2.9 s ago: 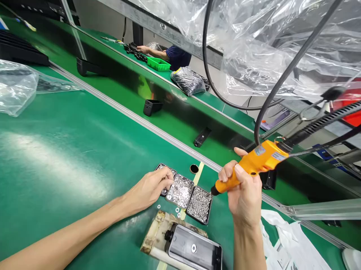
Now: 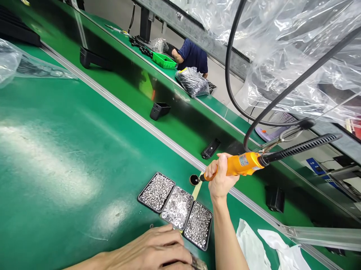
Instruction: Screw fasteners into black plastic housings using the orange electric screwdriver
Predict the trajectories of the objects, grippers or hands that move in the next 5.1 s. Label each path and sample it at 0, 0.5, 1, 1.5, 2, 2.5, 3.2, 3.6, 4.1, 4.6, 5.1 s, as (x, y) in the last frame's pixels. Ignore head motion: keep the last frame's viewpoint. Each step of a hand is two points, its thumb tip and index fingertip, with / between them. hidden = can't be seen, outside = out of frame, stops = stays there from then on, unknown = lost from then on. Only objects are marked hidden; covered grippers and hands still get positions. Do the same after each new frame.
orange electric screwdriver: (237, 165) (237, 165) (236, 164) (235, 164) (235, 164) (235, 164) (235, 164) (235, 164) (235, 164) (266, 180) hidden
right hand: (222, 154)/(221, 157) (223, 154)/(221, 157) (222, 155)/(221, 158) (221, 154)/(219, 158) (221, 155)/(219, 158) (221, 154)/(220, 158) (221, 154)/(219, 158) (221, 154)/(219, 157) (220, 154)/(219, 158) (254, 164)/(245, 167) outside

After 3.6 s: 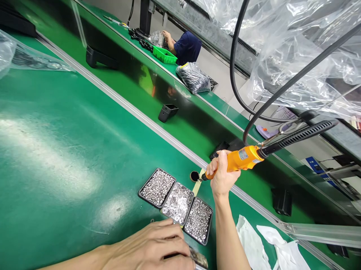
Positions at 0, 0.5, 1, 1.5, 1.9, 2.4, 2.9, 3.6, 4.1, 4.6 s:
orange electric screwdriver: (237, 161) (237, 161) (268, 176) hidden outside outside hidden (241, 153) stops
black plastic housing: hidden hidden outside outside outside outside outside outside (200, 268) (186, 209)
white wiping cloth: (251, 244) (251, 244) (251, 244) (251, 244) (251, 244) (251, 244) (251, 244) (251, 244) (246, 239) (217, 222)
left hand: outside outside outside/(198, 264) outside/(194, 267) outside/(195, 269) outside/(195, 266) outside/(195, 267) outside/(199, 269) outside/(206, 252) (188, 196)/(194, 199)
right hand: (222, 150)/(221, 154) (222, 150)/(220, 155) (257, 160)/(248, 164) outside outside outside outside (237, 207)/(243, 189) (254, 240)/(250, 238) (219, 239)/(215, 234)

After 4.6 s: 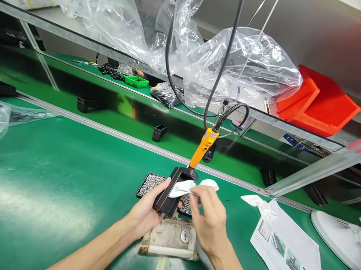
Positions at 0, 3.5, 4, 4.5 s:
black plastic housing: (174, 191) hidden (160, 129) (160, 129)
black plastic housing: (159, 133) (168, 138) (162, 137) (155, 168)
white wiping cloth: (192, 187) (246, 207) stops
left hand: (172, 180)/(180, 184) (168, 133)/(172, 135) (156, 136)/(159, 130) (156, 181)/(148, 170)

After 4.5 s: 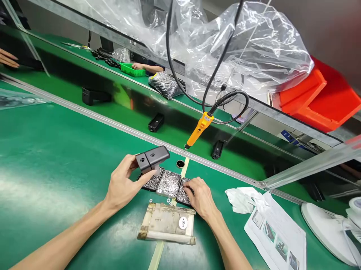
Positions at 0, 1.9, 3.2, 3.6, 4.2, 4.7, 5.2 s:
black plastic housing: (153, 158) hidden hidden hidden (189, 208) (185, 219) (183, 224)

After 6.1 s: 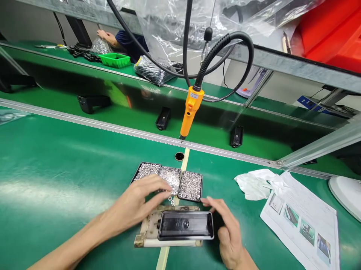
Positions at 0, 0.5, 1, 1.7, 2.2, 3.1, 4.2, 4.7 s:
orange electric screwdriver: (191, 112) (191, 112) (191, 112) (191, 112) (191, 112) (187, 114) (188, 157) (183, 157)
left hand: (167, 192)/(171, 193) (172, 182)/(169, 187) (174, 223)/(173, 238) (172, 257)/(190, 227) (149, 175)/(148, 173) (151, 172)/(158, 174) (169, 195)/(171, 189) (170, 196)/(171, 189)
right hand: (222, 232)/(208, 201) (217, 204)/(209, 195) (212, 201)/(205, 196) (212, 201)/(205, 195) (212, 200)/(207, 196) (179, 118)/(190, 108) (180, 147)/(177, 153) (173, 149)/(172, 154)

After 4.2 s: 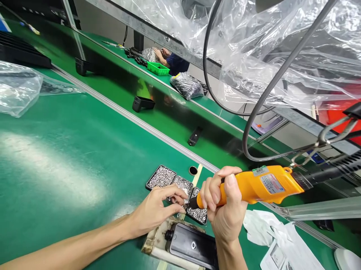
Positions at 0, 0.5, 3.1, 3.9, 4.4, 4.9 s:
orange electric screwdriver: (248, 187) (241, 185) (221, 150) (222, 149) (274, 185) (278, 248)
right hand: (230, 173)/(222, 176) (221, 172)/(216, 175) (212, 142)/(212, 148) (212, 142)/(213, 148) (257, 169)/(251, 174) (244, 218)/(238, 222)

